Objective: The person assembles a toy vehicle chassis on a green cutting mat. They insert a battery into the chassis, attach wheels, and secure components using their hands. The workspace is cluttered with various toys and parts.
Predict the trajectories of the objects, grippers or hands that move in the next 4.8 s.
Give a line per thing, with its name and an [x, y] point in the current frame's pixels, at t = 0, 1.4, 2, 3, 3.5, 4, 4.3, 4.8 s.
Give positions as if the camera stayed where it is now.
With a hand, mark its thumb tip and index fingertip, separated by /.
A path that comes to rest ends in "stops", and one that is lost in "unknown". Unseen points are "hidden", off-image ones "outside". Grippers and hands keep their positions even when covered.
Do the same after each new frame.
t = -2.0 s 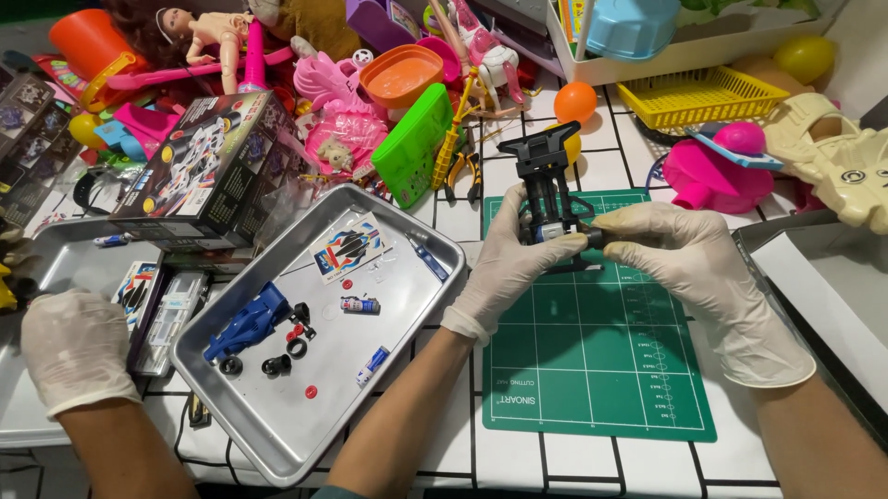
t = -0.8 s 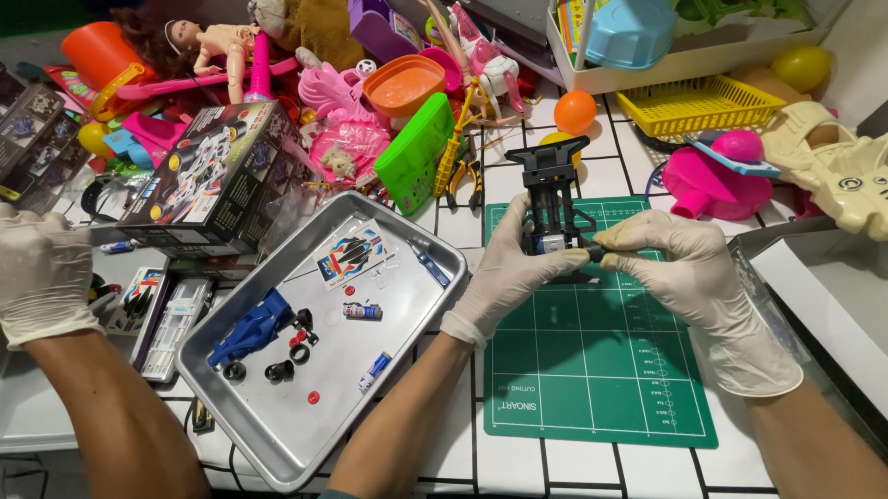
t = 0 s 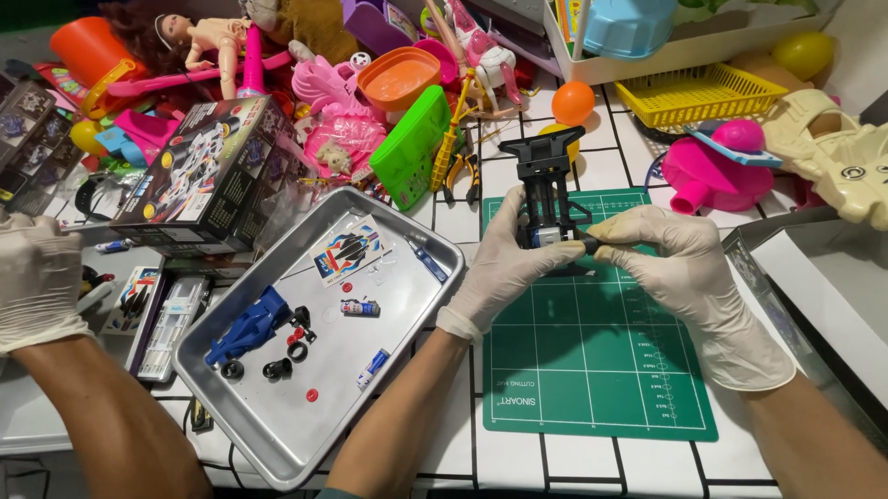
left hand: [583, 244]/[561, 190] [578, 242]/[558, 189] [581, 247]/[558, 184] [606, 261]/[576, 193] [602, 266]/[578, 200] [607, 279]/[586, 203] [609, 265]/[584, 199] [593, 256]/[570, 199]
right hand: [593, 258]/[599, 237] [597, 254]/[593, 220] [590, 262]/[600, 240] [593, 246]/[596, 224] [579, 255]/[582, 241] [595, 251]/[593, 239] [593, 239]/[593, 234] [585, 256]/[590, 225]

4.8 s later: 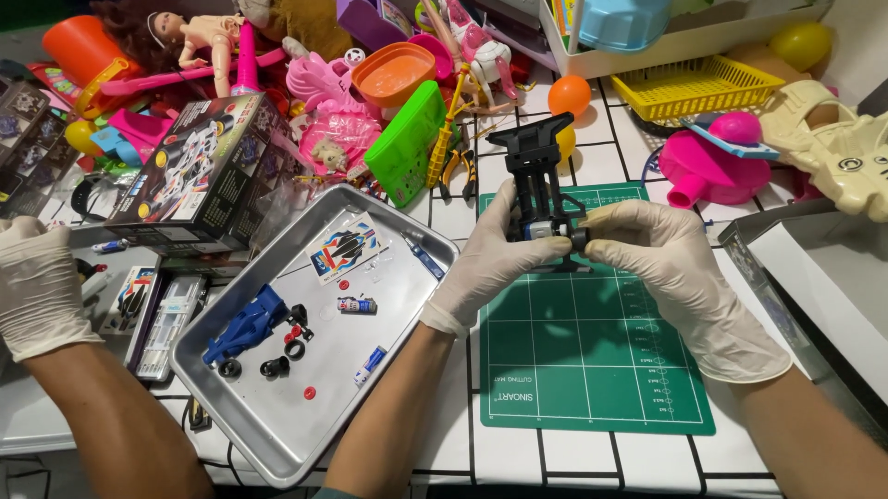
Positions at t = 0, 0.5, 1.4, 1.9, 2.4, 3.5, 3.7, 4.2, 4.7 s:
black toy car chassis: [540, 194] [537, 198] [537, 204] [533, 197] [532, 200] [553, 218] [564, 219] [570, 224] [561, 257]
small black wheel: [579, 240] [574, 245] [572, 249] [571, 241] [567, 242] [589, 249] [594, 253] [607, 261] [597, 278]
left hand: [586, 250]/[563, 193] [579, 255]/[559, 202] [570, 251]/[555, 202] [575, 245]/[553, 205] [572, 246]/[549, 208] [564, 245]/[563, 217] [578, 247]/[581, 210] [581, 254]/[579, 214] [575, 283]/[553, 266]
right hand: [579, 251]/[585, 219] [574, 253]/[584, 229] [572, 249]/[578, 245] [578, 242]/[577, 231] [568, 251]/[574, 223] [588, 226]/[581, 202] [581, 237]/[575, 206] [597, 227]/[590, 212] [591, 262]/[578, 232]

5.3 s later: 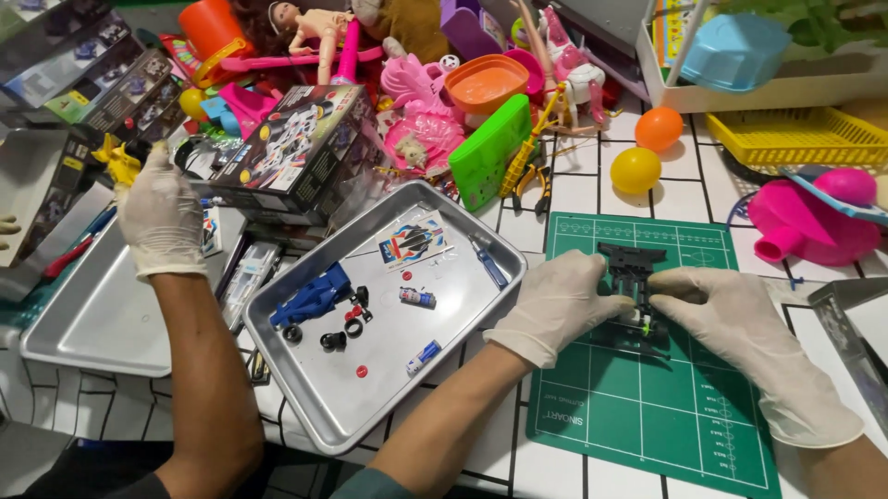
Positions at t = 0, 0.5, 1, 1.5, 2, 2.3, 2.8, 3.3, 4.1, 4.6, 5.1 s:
blue and white AA battery: [416, 297] [459, 289] [516, 280] [595, 267] [698, 241] [693, 252] [669, 277] [642, 297] [634, 287] stops
left hand: [639, 310]/[588, 291] [501, 274]/[507, 276] [433, 303]/[423, 300] [602, 287]/[606, 236] [665, 265]/[665, 211] [613, 285]/[616, 250] [615, 297]/[628, 264] [615, 299]/[623, 258] [615, 298]/[622, 259] [615, 298]/[621, 261] [623, 326]/[623, 299]
right hand: [656, 301]/[650, 282] [672, 280]/[664, 269] [667, 283]/[660, 272] [677, 268]/[669, 249] [686, 262]/[692, 219] [684, 271]/[680, 232] [664, 313]/[671, 249] [638, 313]/[631, 279] [634, 310]/[634, 274] [636, 305]/[630, 277] [631, 300]/[628, 273]

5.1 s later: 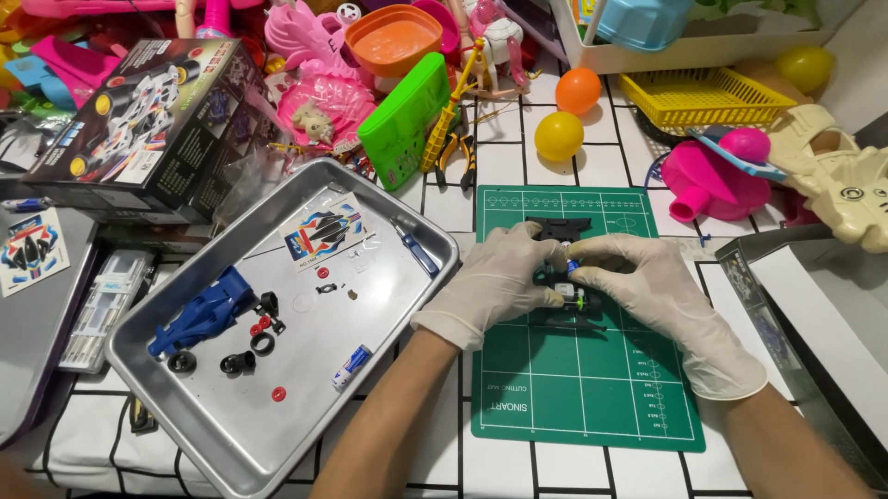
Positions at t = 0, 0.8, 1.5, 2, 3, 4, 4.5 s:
left hand: [562, 302]/[559, 274] [565, 300]/[560, 282] [566, 304]/[560, 285] [562, 304]/[558, 255] [559, 303]/[558, 283] [566, 306]/[558, 252] [510, 266]/[501, 237]
right hand: [568, 275]/[564, 247] [580, 273]/[568, 262] [583, 279]/[570, 269] [584, 276]/[570, 267] [580, 275]/[569, 273] [582, 286]/[575, 284] [589, 290]/[567, 270]

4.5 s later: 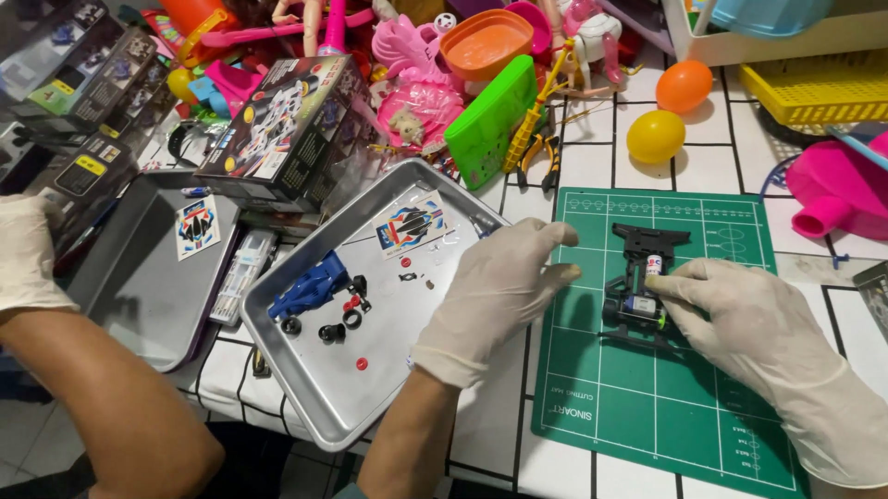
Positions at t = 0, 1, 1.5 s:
left hand: [577, 271]/[570, 242] [428, 334]/[436, 324] [675, 253]/[679, 244]
right hand: [670, 305]/[647, 281] [710, 260]/[701, 245] [700, 272]/[696, 241]

